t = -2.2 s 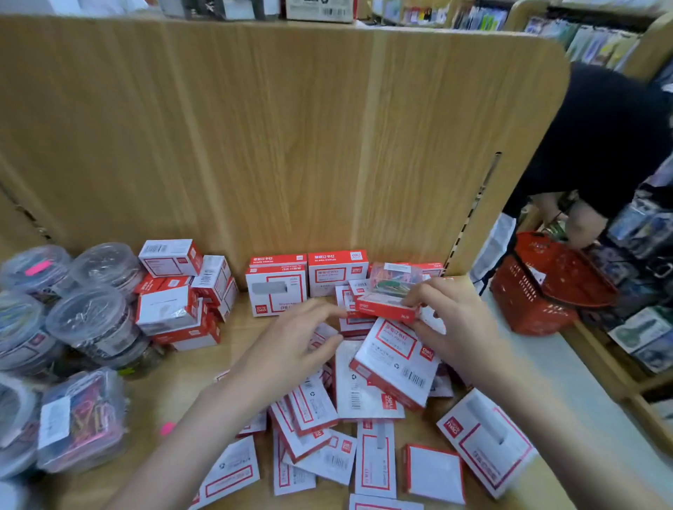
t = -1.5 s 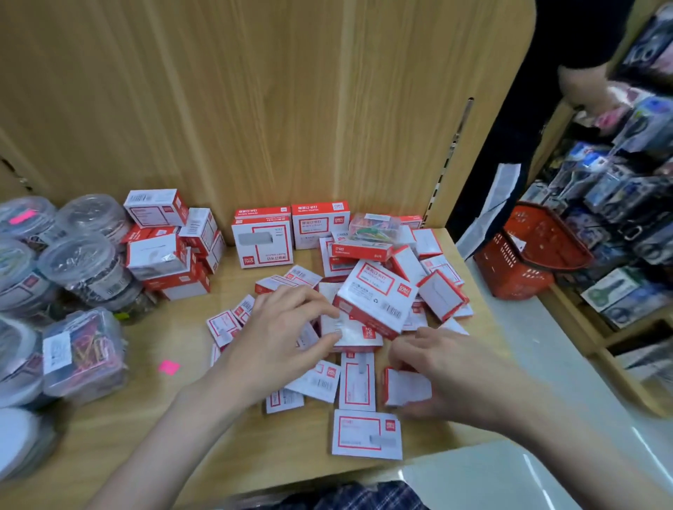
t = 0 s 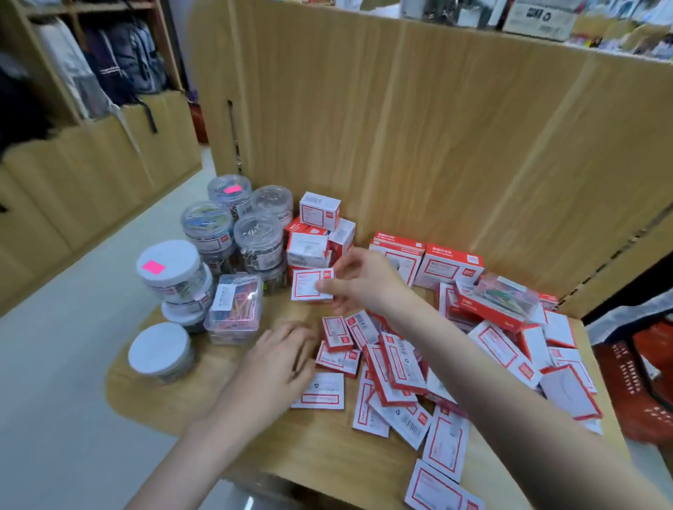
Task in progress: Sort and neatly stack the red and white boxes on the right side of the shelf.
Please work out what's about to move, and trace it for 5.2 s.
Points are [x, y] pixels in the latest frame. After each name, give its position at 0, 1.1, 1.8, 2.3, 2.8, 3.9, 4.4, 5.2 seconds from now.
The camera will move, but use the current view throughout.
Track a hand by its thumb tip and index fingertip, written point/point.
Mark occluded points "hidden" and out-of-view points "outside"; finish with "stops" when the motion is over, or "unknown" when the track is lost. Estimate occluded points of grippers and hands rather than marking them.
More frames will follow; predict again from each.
clear plastic case of colored clips: [503, 294] [503, 294] [503, 294] [503, 294] [503, 294] [503, 294] [511, 290] [520, 260]
small chunky red and white box: [312, 284] [293, 300] stops
tiny red and white staple box: [336, 332] [331, 354] [399, 278] [428, 323] [508, 282] [572, 312] [590, 323] [558, 294]
tiny red and white staple box: [362, 328] hidden [346, 329] [367, 309] [483, 284] [559, 299] [577, 306] [554, 283]
left hand: [313, 359]/[316, 343] [307, 386]/[313, 349] [336, 352]/[339, 321] [371, 320]/[382, 290] [416, 298]/[438, 276] [463, 303]/[494, 294] [487, 276]/[513, 275] [532, 278]/[520, 241]
right hand: [313, 289]/[331, 273] [333, 365]/[299, 326] [392, 294]/[396, 261] [424, 342]/[417, 317] [488, 297]/[504, 271] [566, 317]/[573, 300] [574, 325]/[592, 312] [545, 301]/[568, 291]

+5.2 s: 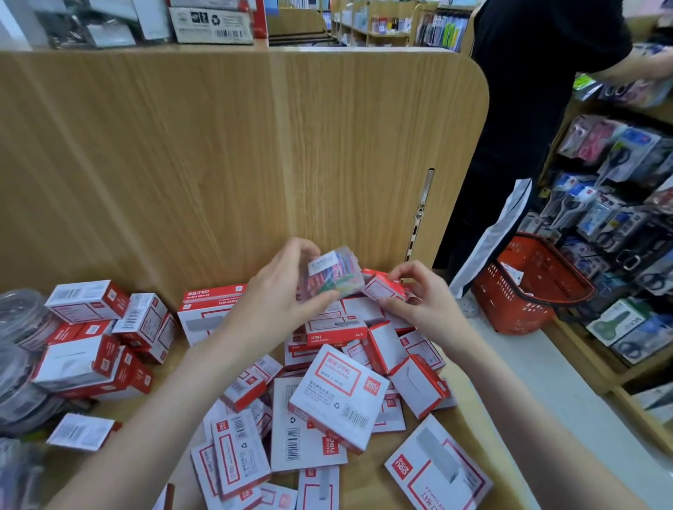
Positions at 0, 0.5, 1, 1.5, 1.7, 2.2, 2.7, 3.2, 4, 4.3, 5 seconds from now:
clear plastic case of colored clips: [331, 273] [301, 291] [299, 298] [214, 306] [86, 362] outside stops
large red and white staple box: [339, 396] [339, 396] [339, 396] [339, 396] [339, 396] [339, 396] [339, 396] [334, 395] [316, 276] [327, 287] [281, 319]
tiny red and white staple box: [383, 288] [363, 296] [361, 298] [361, 298] [361, 298] [361, 298] [361, 298] [361, 298] hidden hidden hidden
tiny red and white staple box: [379, 278] [361, 283] [356, 284] [356, 284] [356, 284] [356, 284] [356, 284] [356, 284] hidden hidden hidden
left hand: [343, 291]/[322, 256] [314, 310]/[288, 268] [313, 318]/[287, 271] [164, 361]/[154, 320] outside outside [10, 499]/[42, 446] [233, 438]/[250, 387] [262, 399]/[271, 355] [314, 357]/[308, 304] [240, 355]/[222, 335]
right hand: [378, 298]/[391, 281] [377, 294]/[380, 277] [376, 293]/[383, 274] [234, 316]/[220, 275] [113, 372]/[92, 331] outside [232, 371]/[220, 372] [320, 464]/[320, 378] [308, 303]/[310, 280] [325, 307]/[313, 285] [280, 332]/[271, 320]

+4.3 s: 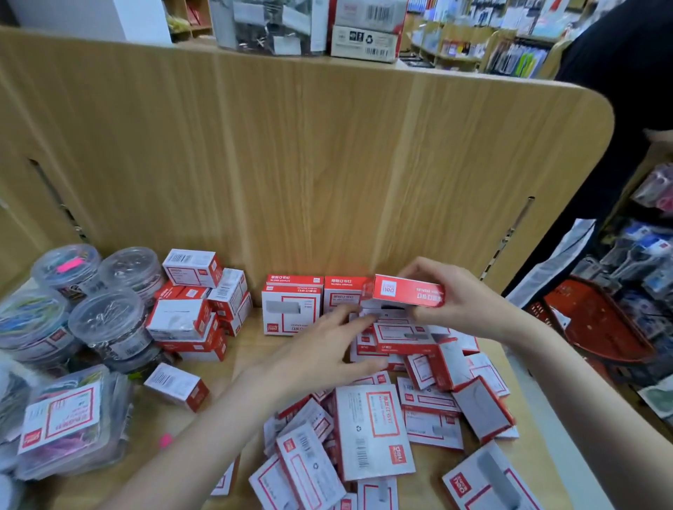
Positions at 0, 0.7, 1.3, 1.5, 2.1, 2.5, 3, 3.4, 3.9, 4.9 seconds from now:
large red and white staple box: [405, 294] [355, 316] [303, 345] [304, 341] [307, 336] [306, 337] [302, 341] [314, 331] [312, 330] [304, 328]
large red and white staple box: hidden hidden hidden hidden [367, 329] [377, 340] [355, 314] stops
flat red and white staple box: [404, 335] [404, 335] [404, 335] [374, 350] [362, 359] [365, 375] [365, 375] [366, 376] [365, 366] [376, 377]
left hand: [386, 359]/[381, 308] [326, 341]/[309, 320] [305, 351]/[313, 318] [304, 340]/[316, 306] [347, 358]/[361, 328] [341, 365]/[353, 338] [298, 339]/[295, 306] [303, 336]/[301, 308] [301, 333]/[300, 302] [353, 319]/[360, 302]
right hand: [407, 312]/[397, 290] [358, 328]/[350, 315] [383, 340]/[373, 311] [372, 379]/[363, 317] [359, 380]/[365, 321] [374, 342]/[371, 329] [359, 317]/[361, 311] [365, 383]/[339, 336] [362, 359]/[349, 334] [427, 334]/[436, 309]

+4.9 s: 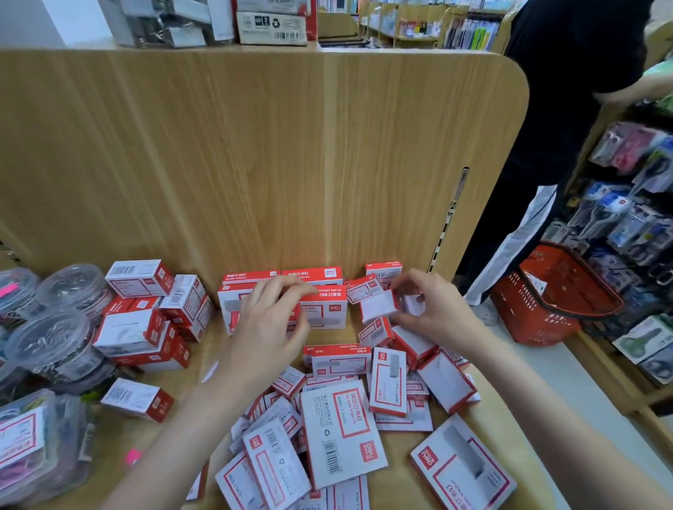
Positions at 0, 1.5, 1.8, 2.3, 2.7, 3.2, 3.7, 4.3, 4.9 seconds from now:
small chunky red and white box: [379, 306] [112, 319] stops
small chunky red and white box: [414, 343] hidden hidden [404, 339] [395, 335] [392, 333] [460, 290] [321, 268] [161, 312]
small chunky red and white box: [446, 381] [446, 381] [446, 381] [446, 381] [446, 381] [446, 381] [451, 388] [225, 311] [153, 391]
left hand: [305, 308]/[315, 290] [151, 434]/[171, 403] [172, 417]/[194, 379] [270, 366]/[284, 327] [279, 360]/[293, 322] [332, 329]/[343, 301] [428, 386]/[472, 359] [237, 331]/[211, 290] [133, 446]/[118, 409]
right hand: [386, 313]/[392, 288] [128, 333]/[118, 304] [237, 307]/[232, 297] [382, 336]/[411, 296] [383, 334]/[391, 317] [388, 344]/[392, 315] [454, 307]/[465, 284] [318, 282]/[329, 262] [163, 323]/[167, 299]

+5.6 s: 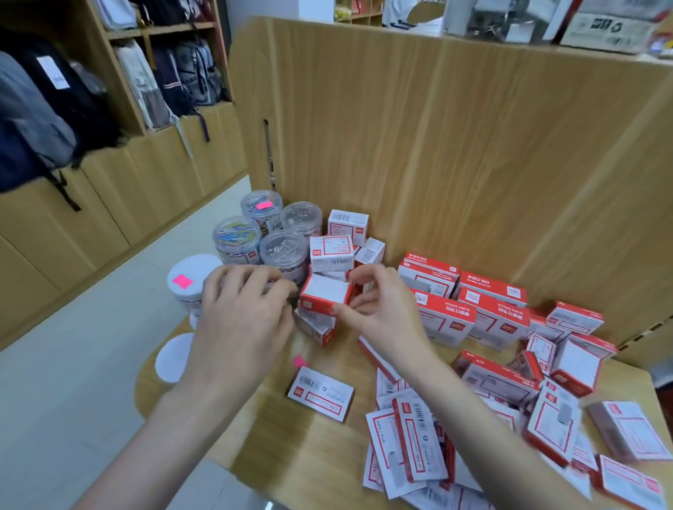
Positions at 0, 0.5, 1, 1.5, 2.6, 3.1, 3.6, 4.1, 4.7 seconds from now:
small chunky red and white box: [629, 430] [632, 407] [635, 383] [417, 277] [325, 282] stops
small chunky red and white box: [575, 367] [575, 367] [575, 367] [575, 367] [584, 359] [529, 322] [440, 334] [311, 354] [294, 352]
left hand: [280, 304]/[285, 293] [404, 332]/[408, 325] [454, 363]/[461, 354] [368, 339]/[378, 330] [430, 366]/[438, 354] [370, 379]/[390, 349] [358, 369]/[369, 363] [297, 427]/[310, 408] [310, 423]/[325, 391]
right hand: [331, 303]/[344, 278] [530, 319]/[532, 312] [608, 382]/[641, 358] [408, 291]/[427, 271] [557, 368]/[581, 353] [524, 339]/[543, 320] [440, 351]/[442, 324] [315, 374]/[317, 352] [384, 364]/[388, 338]

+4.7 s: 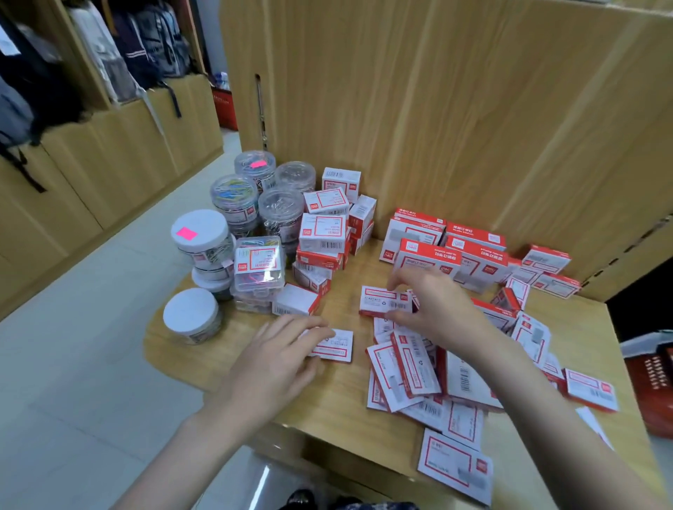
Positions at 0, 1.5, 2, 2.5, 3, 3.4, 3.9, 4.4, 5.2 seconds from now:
tiny red and white staple box: hidden [548, 268] [580, 254] [589, 302] [574, 290] stops
tiny red and white staple box: [546, 259] [546, 259] [546, 259] [546, 259] [535, 283] [540, 276] [584, 315] [588, 314] [593, 313]
tiny red and white staple box: hidden [538, 288] [538, 288] [538, 288] [538, 288] [538, 288] [538, 288] [534, 284] [605, 287]
left hand: [318, 359]/[331, 331] [487, 264]/[499, 255] [469, 255]/[497, 248] [511, 254]/[516, 249] stops
right hand: [383, 305]/[385, 284] [521, 275]/[523, 252] [577, 255]/[588, 251] [584, 311]/[599, 301] [535, 285]/[538, 266] [529, 274]/[529, 267] [583, 309]/[588, 306] [507, 294]/[516, 280] [572, 293]/[580, 281]

